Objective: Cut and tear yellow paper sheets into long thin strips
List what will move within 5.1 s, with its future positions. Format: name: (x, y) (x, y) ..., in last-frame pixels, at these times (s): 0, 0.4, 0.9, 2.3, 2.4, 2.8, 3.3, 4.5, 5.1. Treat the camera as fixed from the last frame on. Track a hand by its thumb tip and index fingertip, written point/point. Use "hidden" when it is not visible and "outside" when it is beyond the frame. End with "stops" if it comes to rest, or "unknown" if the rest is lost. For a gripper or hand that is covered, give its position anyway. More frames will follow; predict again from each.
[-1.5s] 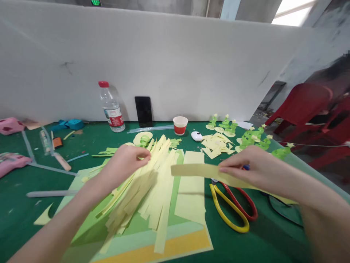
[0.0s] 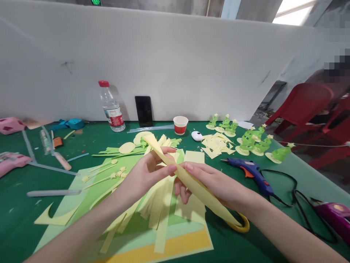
long pale yellow paper sheet: (186, 178) (187, 177) (169, 185) (194, 181) (207, 167) (211, 138) (202, 161) (167, 197) (167, 220)
left hand: (179, 163)/(176, 153) (177, 163)/(179, 155) (174, 157)/(176, 159) (186, 196)/(180, 213) (184, 193)/(185, 201) (141, 136)/(150, 130) (202, 173)/(203, 145) (193, 175)/(174, 194) (190, 197)/(165, 206)
right hand: (179, 163)/(176, 186) (180, 159)/(176, 178) (182, 160)/(171, 165) (222, 136)/(225, 139) (234, 131)/(237, 132) (244, 120)/(243, 125) (214, 155)/(212, 158) (226, 139)/(223, 151) (210, 176)/(211, 185)

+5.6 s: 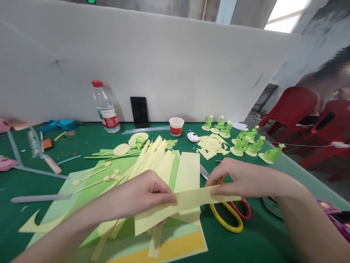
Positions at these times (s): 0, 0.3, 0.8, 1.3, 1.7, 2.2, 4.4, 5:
long pale yellow paper sheet: (186, 202) (188, 202) (187, 193) (185, 184) (187, 192) (186, 190) (169, 192) (173, 192)
right hand: (207, 193)/(219, 205) (198, 194)/(221, 194) (191, 192)/(211, 206) (202, 187)/(224, 197) (200, 189)/(220, 203) (199, 190)/(219, 202) (178, 185)/(177, 192) (198, 189)/(198, 194)

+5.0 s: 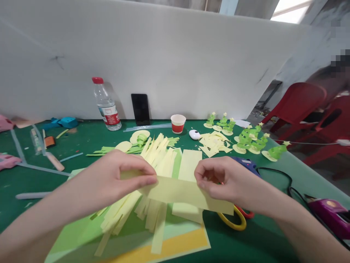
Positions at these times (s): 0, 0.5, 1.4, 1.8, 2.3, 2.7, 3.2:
long pale yellow paper sheet: (176, 191) (162, 184) (193, 148) (184, 182) (186, 179) (183, 177) (172, 164)
scissors with red and yellow handles: (232, 215) (232, 215) (232, 215) (232, 215) (239, 203) (275, 196) (244, 232)
left hand: (159, 177)/(156, 190) (138, 172)/(131, 176) (187, 161)/(188, 176) (192, 186)/(186, 193) (194, 192)/(184, 198) (187, 186)/(186, 190) (179, 173)/(176, 179)
right hand: (201, 187)/(202, 193) (224, 181)/(234, 186) (193, 147)/(196, 159) (207, 179)/(205, 179) (229, 200)/(221, 185) (252, 191)/(251, 197) (239, 243)/(219, 248)

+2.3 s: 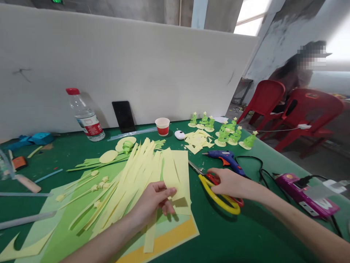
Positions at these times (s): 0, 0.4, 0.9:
long pale yellow paper sheet: (171, 178) (169, 176) (158, 166)
scissors with red and yellow handles: (214, 188) (232, 175) (219, 213)
left hand: (179, 188)/(171, 195) (174, 184)/(173, 187) (165, 173)/(163, 179)
right hand: (211, 190)/(205, 177) (224, 176)/(226, 183) (216, 222)/(203, 232)

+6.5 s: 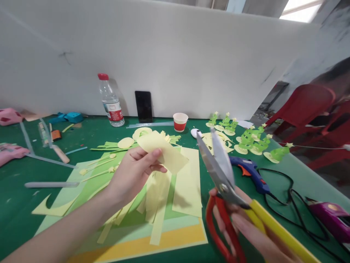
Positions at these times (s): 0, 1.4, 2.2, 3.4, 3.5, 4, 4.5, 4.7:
long pale yellow paper sheet: (164, 151) (207, 168) (177, 178) (196, 152) (195, 168) (191, 161) stops
left hand: (170, 151)/(166, 155) (189, 197)/(182, 153) (183, 169)/(191, 178) (194, 219)/(199, 191) (184, 187)/(191, 181) (185, 146)/(175, 161) (179, 144)/(177, 159) (179, 145)/(176, 160)

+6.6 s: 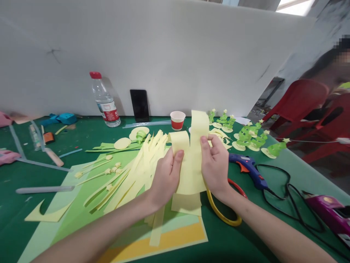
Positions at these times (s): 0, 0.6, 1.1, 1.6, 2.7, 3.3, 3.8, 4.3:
long pale yellow paper sheet: (190, 157) (182, 153) (184, 149) (182, 151) (149, 128) (174, 170) (176, 222) (167, 208)
pale yellow paper strip: hidden hidden hidden (198, 142) (190, 164) (192, 186) (190, 176) (190, 176)
left hand: (183, 150)/(185, 162) (172, 139)/(174, 150) (185, 146)/(183, 149) (188, 154)/(184, 166) (155, 126)/(164, 134) (180, 175)/(176, 198) (176, 184)/(176, 186) (181, 215)/(181, 229)
right hand: (202, 136)/(200, 148) (196, 135)/(197, 148) (203, 133)/(199, 140) (207, 132)/(201, 140) (191, 156)/(195, 158) (189, 136)/(183, 165) (188, 146)/(175, 155) (195, 201)/(200, 203)

